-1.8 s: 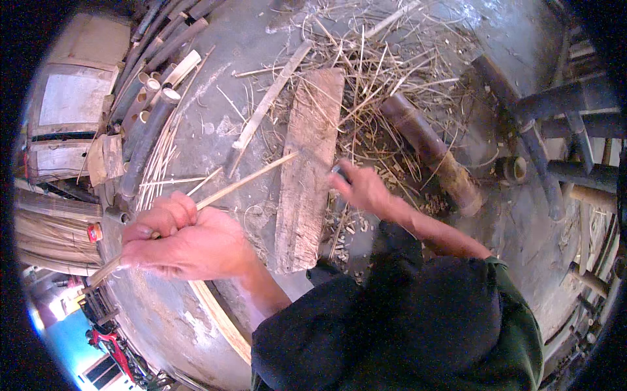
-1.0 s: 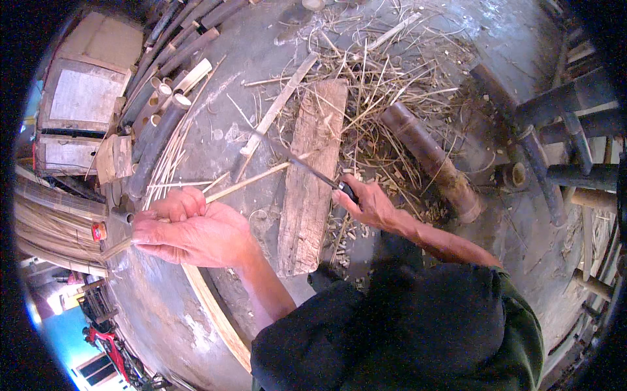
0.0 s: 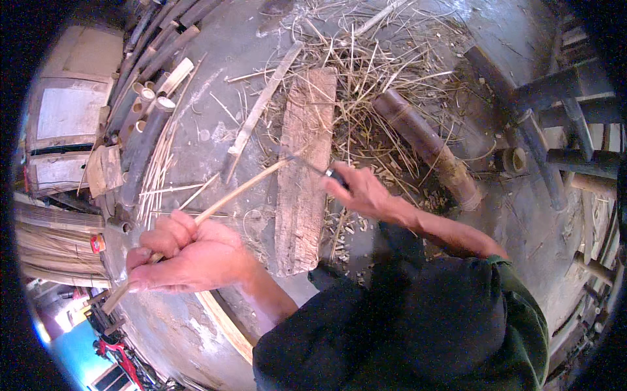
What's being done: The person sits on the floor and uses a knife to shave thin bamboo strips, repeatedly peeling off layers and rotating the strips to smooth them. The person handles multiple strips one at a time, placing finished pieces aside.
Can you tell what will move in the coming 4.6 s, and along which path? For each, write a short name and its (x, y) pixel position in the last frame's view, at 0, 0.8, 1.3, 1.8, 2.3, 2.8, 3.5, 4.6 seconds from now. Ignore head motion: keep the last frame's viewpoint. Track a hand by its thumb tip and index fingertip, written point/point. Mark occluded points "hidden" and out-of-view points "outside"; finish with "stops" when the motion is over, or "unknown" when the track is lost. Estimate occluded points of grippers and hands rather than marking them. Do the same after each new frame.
large knife with black handle: (313, 168) (300, 178) (309, 171) (321, 138) (310, 147) (320, 157) (328, 144) (342, 137)
thin pale bamboo strip: (201, 217) (200, 226) (208, 208) (209, 202) (205, 199) (202, 208) (197, 210) (195, 206)
left hand: (125, 280)/(153, 251) (131, 290)/(156, 262) (204, 190)/(236, 193) (205, 181)/(232, 185) (211, 177)/(220, 178) (219, 175)/(216, 172) (230, 173)/(220, 173) (209, 203)/(205, 210)
right hand: (330, 182)/(341, 181) (322, 193)/(327, 185) (325, 184)/(333, 180) (337, 165)/(347, 164) (335, 170)/(342, 164) (340, 165)/(348, 164) (344, 172)/(353, 165) (364, 162)/(370, 173)

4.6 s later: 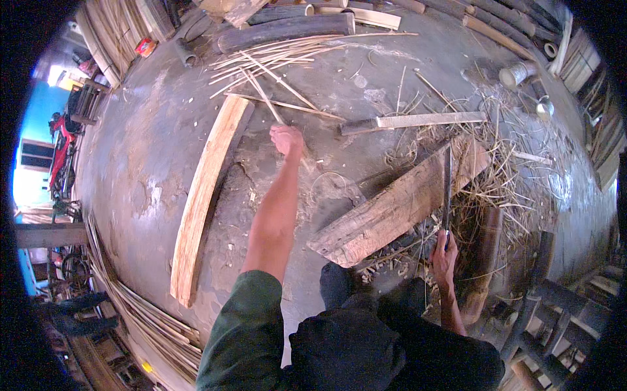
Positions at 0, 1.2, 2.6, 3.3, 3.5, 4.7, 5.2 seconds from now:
large knife with black handle: (447, 200) (439, 200) (479, 97) (488, 119) (457, 80) (387, 108) (396, 82)
thin pale bamboo strip: (276, 115) (277, 75) stops
wide flat bamboo slat with dark skin: (416, 120) (388, 86) (406, 107) (409, 107) (406, 105) (397, 67) (380, 93)
left hand: (289, 127)/(279, 127) (384, 99)/(377, 104) (403, 128)/(376, 129) (404, 127)/(375, 130) (403, 123)/(377, 126) outside outside
right hand: (444, 231)/(437, 240) (433, 235)/(431, 235) (518, 230)/(496, 158) (499, 246)/(488, 169) (477, 235)/(488, 172) (399, 153)/(408, 143) (417, 122)/(425, 105)

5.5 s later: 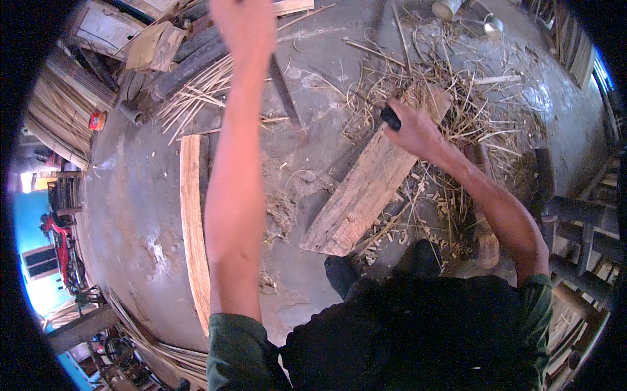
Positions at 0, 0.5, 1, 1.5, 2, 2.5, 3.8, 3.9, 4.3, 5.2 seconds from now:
large knife with black handle: (389, 115) (321, 120) (368, 178) (360, 88) (393, 140) (342, 51) (266, 95) (272, 83) (289, 75) (441, 43)
wide flat bamboo slat with dark skin: (277, 78) (234, 128) (255, 129) (249, 102) (241, 111) (303, 82) (311, 96) (308, 96) (307, 97) (341, 22)
left hand: outside (128, 90)/(166, 101) (150, 86)/(186, 98) (199, 73)/(198, 65) (183, 62)/(195, 61) (315, 100)/(307, 93) (326, 106)/(312, 114) (322, 107)/(308, 116) (322, 109)/(304, 114) outside
right hand: (386, 125)/(387, 107) (365, 196)/(370, 167) (376, 200)/(379, 180) (390, 160)/(399, 145) (420, 217)/(427, 192) (493, 178)/(422, 95) (416, 224)/(397, 152) (429, 226)/(401, 142) (435, 229)/(402, 135) (516, 145)/(457, 72)

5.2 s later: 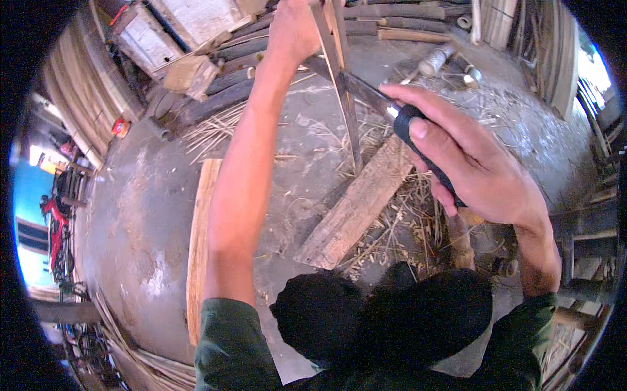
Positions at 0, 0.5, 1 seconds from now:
large knife with black handle: (370, 96) (365, 132) (381, 158)
wide flat bamboo slat with dark skin: (339, 83) (349, 95) (339, 128)
left hand: (339, 7)/(333, 15) (349, 46)/(353, 51) (346, 48)/(338, 47)
right hand: (408, 135)/(385, 110) (381, 170)/(384, 141) (399, 195)/(404, 185)

